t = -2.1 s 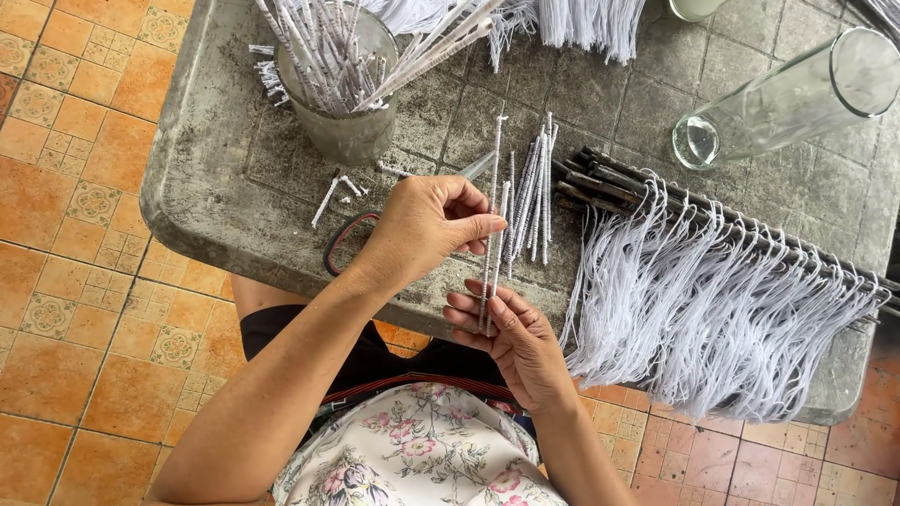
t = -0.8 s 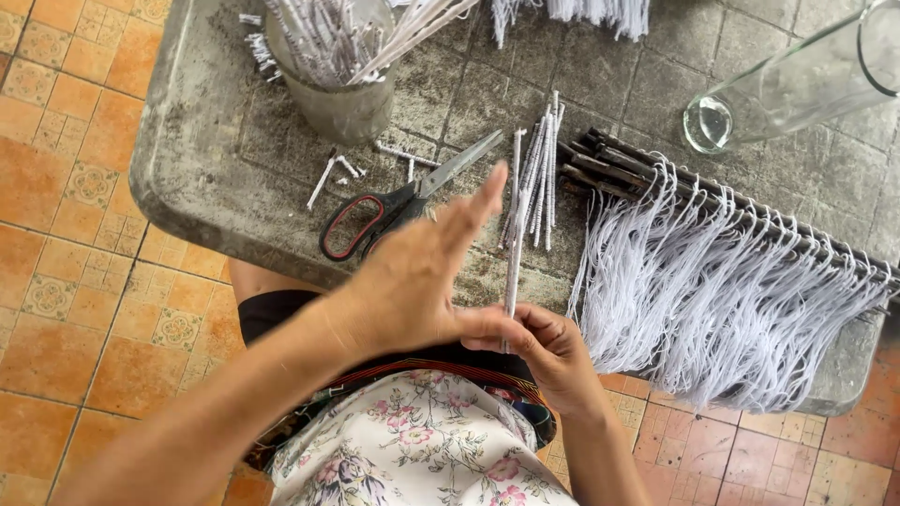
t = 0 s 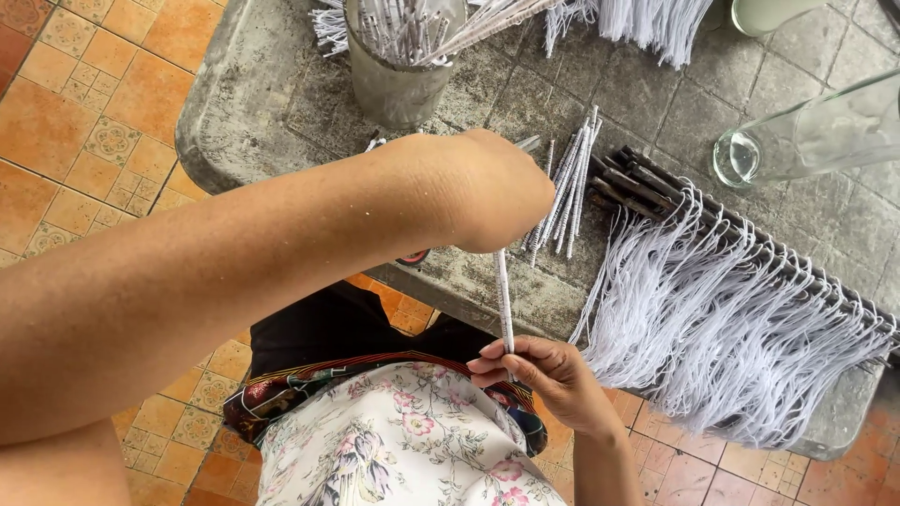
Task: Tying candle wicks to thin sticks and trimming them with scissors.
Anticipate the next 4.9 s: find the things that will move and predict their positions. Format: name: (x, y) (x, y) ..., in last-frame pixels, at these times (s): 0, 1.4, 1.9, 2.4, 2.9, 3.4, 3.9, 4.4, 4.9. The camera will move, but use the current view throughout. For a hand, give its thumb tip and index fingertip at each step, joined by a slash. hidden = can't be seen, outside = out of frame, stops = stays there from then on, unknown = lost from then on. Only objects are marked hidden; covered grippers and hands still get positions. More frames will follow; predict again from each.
black and red scissors: hidden (414, 213) (422, 192) (401, 200) (441, 152) stops
thin waxed wick stick: (505, 306) (572, 213) (544, 233) (556, 205) (538, 226) (535, 206) (556, 222) (548, 226) (552, 231)
thin waxed wick stick: (502, 288) (569, 198) (537, 228) (555, 197) (543, 218) (580, 194) (563, 195) stops
left hand: (477, 204)/(475, 231) (398, 281)/(381, 272) (412, 265)/(398, 264) (415, 241)/(401, 245) (546, 219)/(538, 210) (545, 209)/(542, 210) (573, 221)/(569, 217) (564, 211)/(569, 206) (564, 203)/(562, 150)
right hand: (508, 362)/(482, 352) (568, 269)/(577, 229) (586, 281)/(563, 236) (559, 264)/(540, 246) (522, 268)/(500, 251) (576, 247)/(562, 224) (533, 280)/(531, 281) (520, 294)/(523, 287) (545, 242)/(552, 227)

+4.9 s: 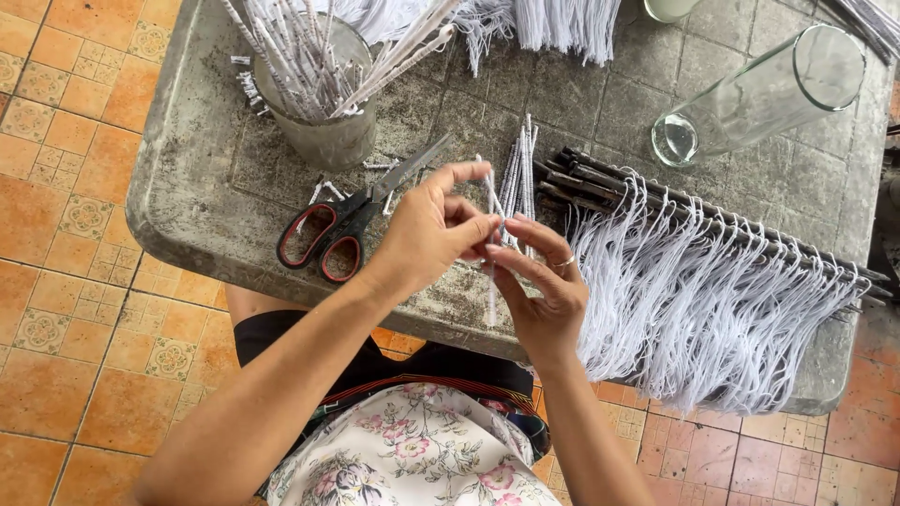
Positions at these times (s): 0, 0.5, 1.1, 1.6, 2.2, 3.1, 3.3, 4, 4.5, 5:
thin waxed wick stick: (492, 250) (541, 223) (506, 264) (482, 191) (474, 218) (473, 238) (472, 238) (472, 241) (479, 240) (514, 254)
left hand: (498, 223)/(490, 172) (460, 208)/(473, 202) (502, 215)/(505, 210) (493, 151)/(492, 157) (466, 195)/(476, 193) (475, 219)/(483, 215) (468, 218)/(487, 213) (474, 232)/(483, 234) (427, 214)/(435, 226) (471, 260)/(468, 262)
right hand: (487, 261)/(488, 248) (543, 224)/(543, 201) (508, 236)/(516, 230) (476, 261)/(481, 245) (473, 258)/(476, 242) (466, 301)/(468, 287) (464, 301)/(466, 288) (459, 304)/(460, 294) (465, 294)/(464, 288) (489, 269)/(483, 253)

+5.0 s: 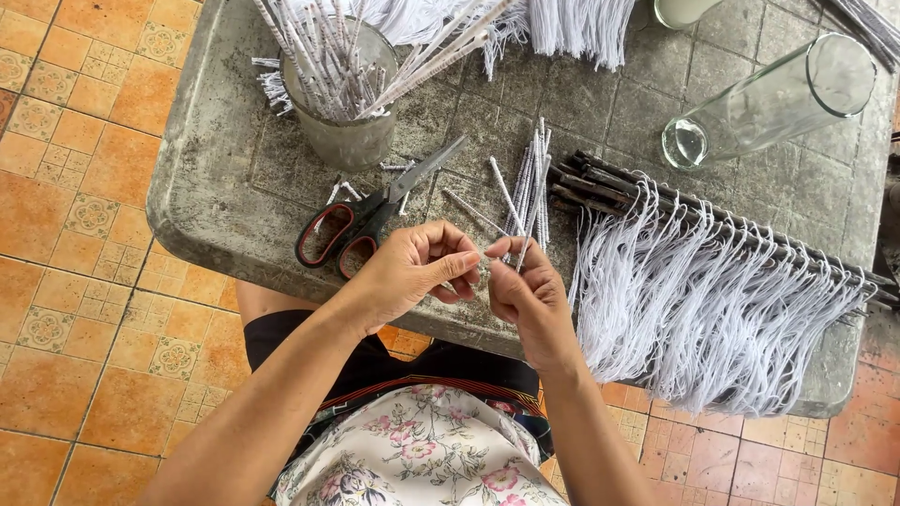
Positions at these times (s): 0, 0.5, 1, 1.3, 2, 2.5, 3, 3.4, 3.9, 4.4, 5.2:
thin waxed wick stick: (522, 253) (490, 236) (448, 243) (431, 236) (433, 242) (434, 245) (437, 244) (459, 237) (460, 246) (455, 234) (470, 182)
thin waxed wick stick: hidden hidden hidden hidden hidden (525, 186) (598, 164) (485, 267) (483, 252) (483, 254) (493, 242)
left hand: (480, 258)/(476, 261) (458, 250)/(472, 243) (452, 226)/(461, 217) (441, 219)/(440, 211) (443, 228)/(442, 220) (445, 230)/(442, 223) (441, 226)/(445, 216) (465, 227)/(471, 215) (469, 229)/(459, 222) (467, 234)/(470, 226) (475, 192)/(485, 184)
right hand: (497, 268)/(491, 252) (489, 291)/(467, 297) (457, 306)/(446, 280) (503, 234)/(520, 226) (502, 225)/(549, 211) (542, 212)/(552, 217) (615, 218)/(626, 209) (476, 285)/(464, 273) (462, 295)/(452, 282) (462, 281)/(455, 268) (477, 259)/(469, 244)

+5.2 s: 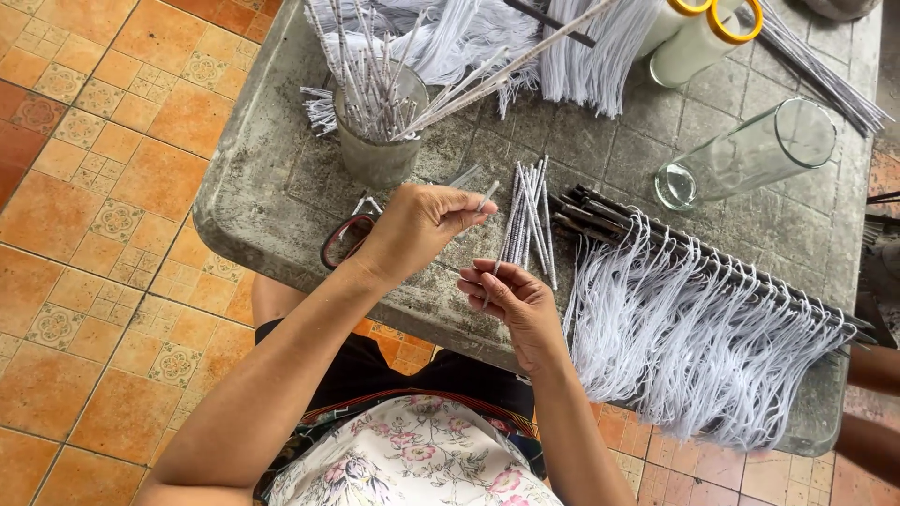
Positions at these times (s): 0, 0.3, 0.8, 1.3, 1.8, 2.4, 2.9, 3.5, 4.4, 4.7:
thin waxed wick stick: (481, 205) (485, 207) (480, 211) (471, 240) (466, 249) (419, 229) hidden hidden hidden hidden
thin waxed wick stick: (498, 261) (501, 263) (501, 262) (484, 265) (482, 263) (465, 261) (488, 251) (492, 267) (477, 243) (476, 262)
left hand: (485, 215)/(494, 208) (481, 215)/(492, 213) (475, 219)/(487, 219) (480, 257)/(481, 248) (479, 216)/(493, 209) (436, 200)/(420, 131) (375, 79)/(367, 78) (354, 46)/outside (386, 66)/(382, 44) outside
right hand: (483, 275)/(476, 262) (488, 276)/(481, 263) (486, 275)/(479, 262) (470, 290)/(468, 278) (468, 291)/(467, 279) (483, 261)/(465, 251) (465, 271)/(452, 263) (470, 286)/(456, 278) (462, 271)/(446, 257) (478, 269)/(466, 235)

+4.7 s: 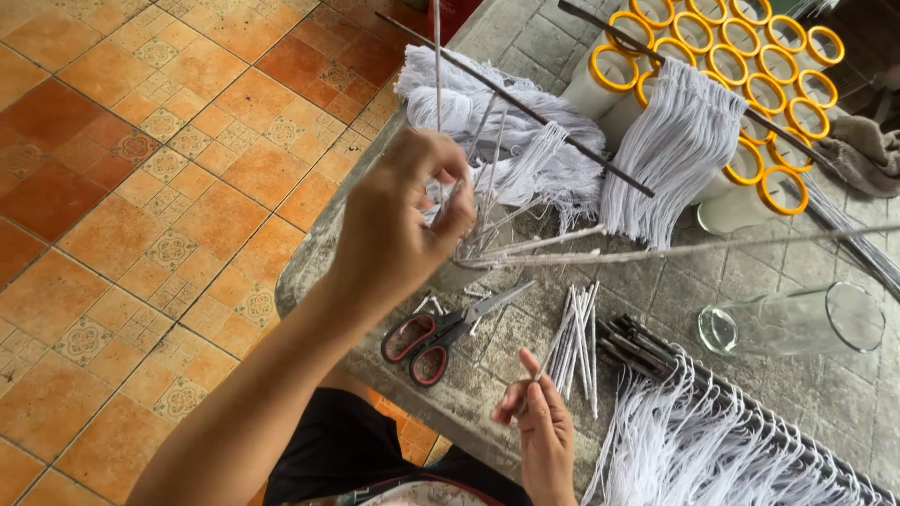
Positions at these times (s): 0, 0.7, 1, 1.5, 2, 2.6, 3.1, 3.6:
thin waxed wick stick: (532, 387) (519, 414) (555, 429) (572, 436) (577, 432) (576, 427) (557, 420) (544, 406)
thin waxed wick stick: (457, 197) (521, 431) (555, 433) (574, 413) (578, 419) (575, 418) (552, 419) (539, 404)
left hand: (460, 186)/(459, 177) (524, 396)/(520, 379) (573, 416)/(576, 377) (586, 432)/(582, 354) (585, 438)/(586, 364) (566, 492)/(586, 404) (561, 428)/(560, 401) (544, 404)/(546, 391)
right hand: (533, 394)/(524, 357) (513, 470)/(488, 441) (547, 477)/(519, 447) (564, 464)/(547, 446) (567, 453)/(543, 426) (565, 449)/(550, 445) (536, 451)/(518, 440) (529, 437)/(509, 423)

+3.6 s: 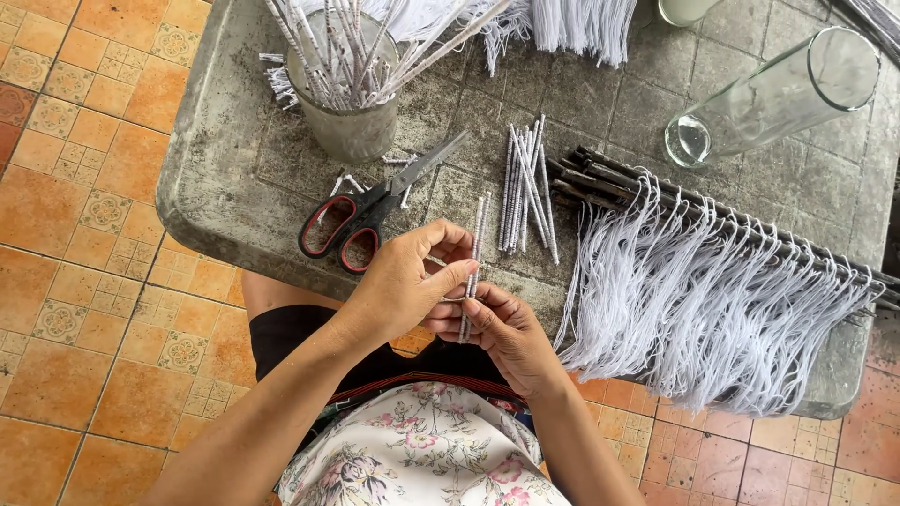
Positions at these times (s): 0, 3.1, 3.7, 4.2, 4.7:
tall clear glass: (768, 104) (521, 344) (471, 310) (482, 280) (477, 257)
thin waxed wick stick: (471, 267) hidden (471, 320) hidden hidden
left hand: (474, 265)/(477, 251) (497, 348)/(496, 335) (471, 299)/(476, 290) (493, 288)/(480, 264) (471, 264)/(479, 262)
right hand: (466, 302)/(446, 294) (429, 369)/(489, 272) (426, 371)/(486, 270) (453, 348)/(483, 243) (457, 344)/(495, 241)

